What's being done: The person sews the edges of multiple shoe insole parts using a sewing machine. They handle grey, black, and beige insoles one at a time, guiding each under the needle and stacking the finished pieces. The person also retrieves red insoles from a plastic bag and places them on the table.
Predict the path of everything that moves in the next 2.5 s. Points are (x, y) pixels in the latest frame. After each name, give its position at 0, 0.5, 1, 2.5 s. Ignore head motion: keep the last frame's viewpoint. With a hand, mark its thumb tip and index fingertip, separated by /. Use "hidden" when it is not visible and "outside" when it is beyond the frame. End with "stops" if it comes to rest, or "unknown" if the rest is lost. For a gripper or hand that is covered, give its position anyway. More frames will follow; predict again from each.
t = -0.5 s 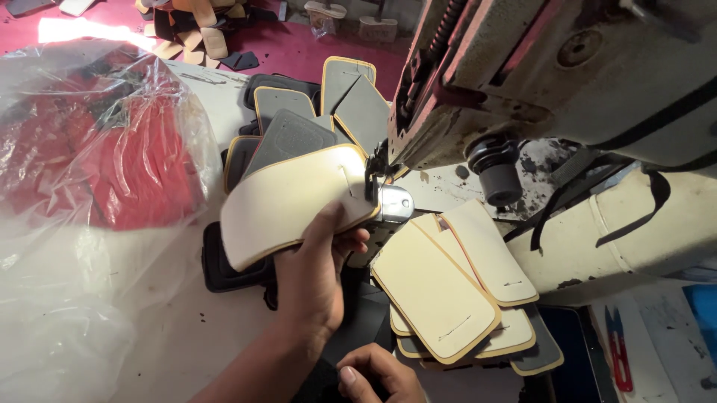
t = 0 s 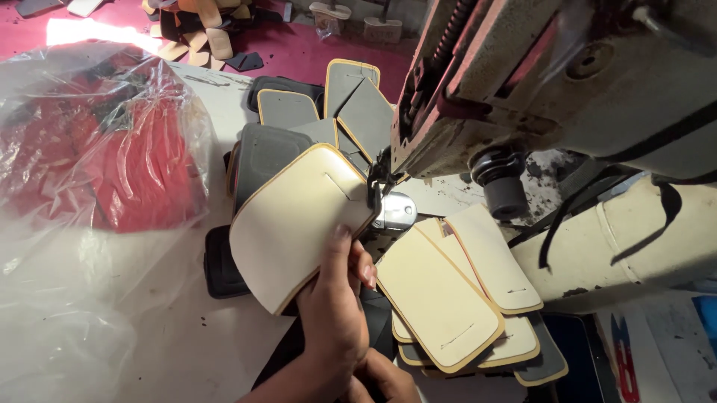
beige insole with yellow edge: (300, 224) (305, 245) (311, 271) (325, 268)
left hand: (339, 236)/(359, 250) (383, 316)/(385, 325) (304, 237)/(288, 161) (321, 328)/(275, 238)
right hand: (347, 382)/(341, 364) (351, 385)/(349, 357) (376, 332)/(346, 304) (383, 336)/(360, 338)

